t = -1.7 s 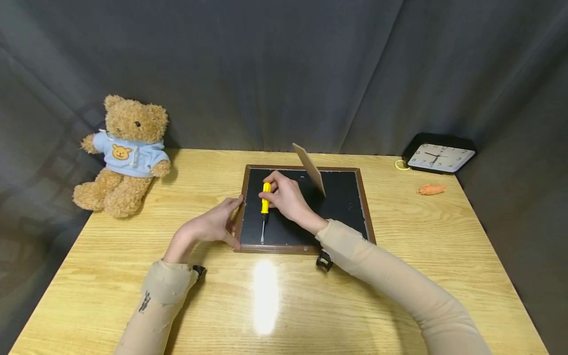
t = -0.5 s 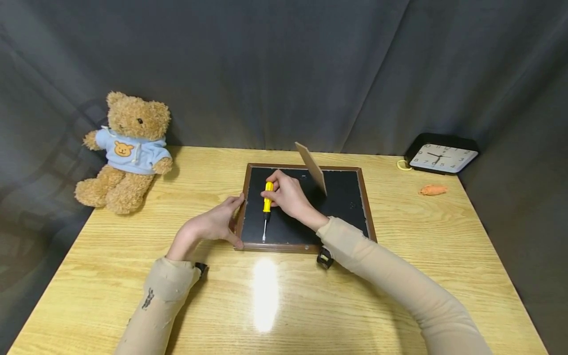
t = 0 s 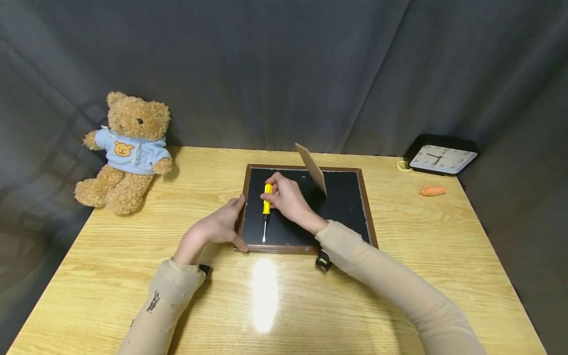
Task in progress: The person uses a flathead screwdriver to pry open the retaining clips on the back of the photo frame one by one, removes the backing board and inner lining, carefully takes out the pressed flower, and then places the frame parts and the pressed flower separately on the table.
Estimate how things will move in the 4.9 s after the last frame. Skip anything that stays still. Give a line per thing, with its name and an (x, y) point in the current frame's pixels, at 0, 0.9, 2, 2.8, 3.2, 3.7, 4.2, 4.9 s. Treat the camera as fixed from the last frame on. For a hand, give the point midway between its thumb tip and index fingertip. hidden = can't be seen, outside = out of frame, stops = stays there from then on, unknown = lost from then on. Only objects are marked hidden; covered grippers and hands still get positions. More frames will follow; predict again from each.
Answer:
yellow-handled flathead screwdriver: (266, 210) (260, 213) (267, 221) (263, 230) (255, 233) (276, 228) (329, 246) (393, 244)
right hand: (265, 192) (256, 194) (266, 205) (260, 236) (252, 238) (277, 226) (351, 254) (400, 256)

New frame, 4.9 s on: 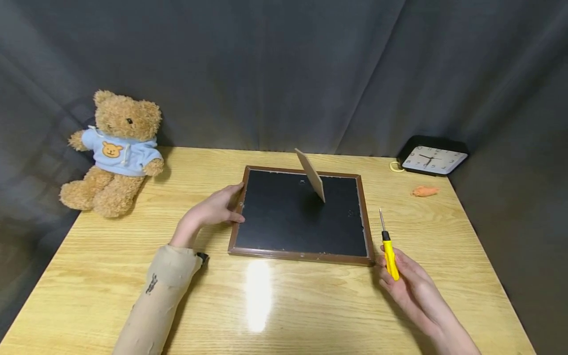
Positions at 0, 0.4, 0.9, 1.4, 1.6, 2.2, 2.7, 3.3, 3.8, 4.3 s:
yellow-handled flathead screwdriver: (388, 246) (397, 247) (393, 239) (392, 224) (387, 217) (393, 206) (399, 227) (384, 211) (372, 191) (359, 178)
brown wooden photo frame with black backing and stand: (303, 211) (303, 211) (301, 213) (299, 217) (298, 220) stops
left hand: (245, 201) (245, 202) (242, 208) (238, 225) (236, 234) (228, 225) (243, 206) (239, 228) (245, 233) (250, 240)
right hand: (395, 257) (386, 263) (385, 256) (387, 239) (387, 229) (391, 217) (393, 235) (379, 221) (367, 201) (357, 189)

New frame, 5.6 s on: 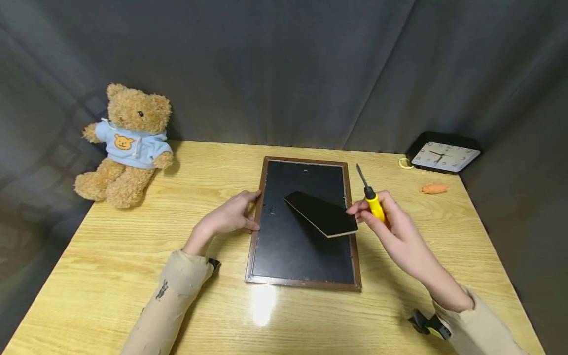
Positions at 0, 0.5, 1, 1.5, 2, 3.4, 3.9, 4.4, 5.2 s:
yellow-handled flathead screwdriver: (372, 198) (364, 239) (355, 222) (311, 214) (302, 206) (294, 201) stops
right hand: (366, 213) (363, 251) (358, 233) (328, 218) (316, 209) (309, 202) (312, 201) (311, 200) (307, 200)

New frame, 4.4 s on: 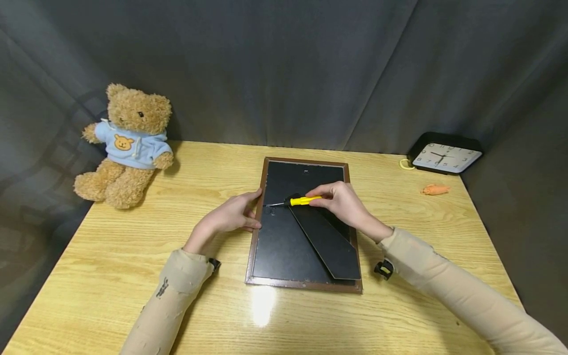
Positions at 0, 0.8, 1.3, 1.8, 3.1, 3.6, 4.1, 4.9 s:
yellow-handled flathead screwdriver: (296, 202) (293, 202) (293, 202) (293, 202) (267, 189) (267, 190) (281, 191) (286, 195)
right hand: (311, 201) (308, 201) (311, 202) (310, 201) (265, 178) (266, 178) (290, 182) (298, 191)

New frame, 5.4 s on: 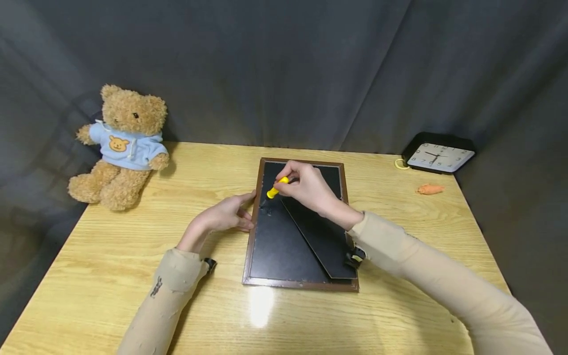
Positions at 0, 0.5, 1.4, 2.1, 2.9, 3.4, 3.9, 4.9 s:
yellow-handled flathead screwdriver: (273, 192) (260, 190) (272, 195) (317, 174) (377, 205) (417, 236) (415, 237) (396, 249)
left hand: (256, 210) (257, 211) (256, 211) (256, 211) (258, 211) (258, 211) (258, 211) (264, 167)
right hand: (278, 186) (259, 180) (275, 189) (333, 162) (404, 216) (443, 255) (441, 259) (411, 257)

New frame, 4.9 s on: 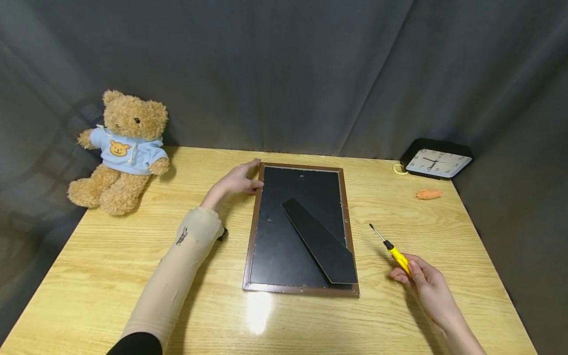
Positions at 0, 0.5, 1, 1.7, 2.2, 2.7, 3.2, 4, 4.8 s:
yellow-handled flathead screwdriver: (396, 253) (387, 255) (372, 256) (393, 243) (402, 224) (398, 205) (384, 183) (386, 157) (296, 205)
brown wooden photo frame with black backing and stand: (301, 224) (301, 224) (300, 227) (302, 235) (305, 236) (310, 243) (309, 237) stops
left hand: (264, 172) (264, 171) (259, 176) (246, 194) (235, 219) (234, 250) (236, 268) (241, 216) (245, 215)
right hand: (410, 261) (374, 275) (361, 284) (384, 267) (395, 245) (392, 223) (381, 201) (396, 165) (314, 205)

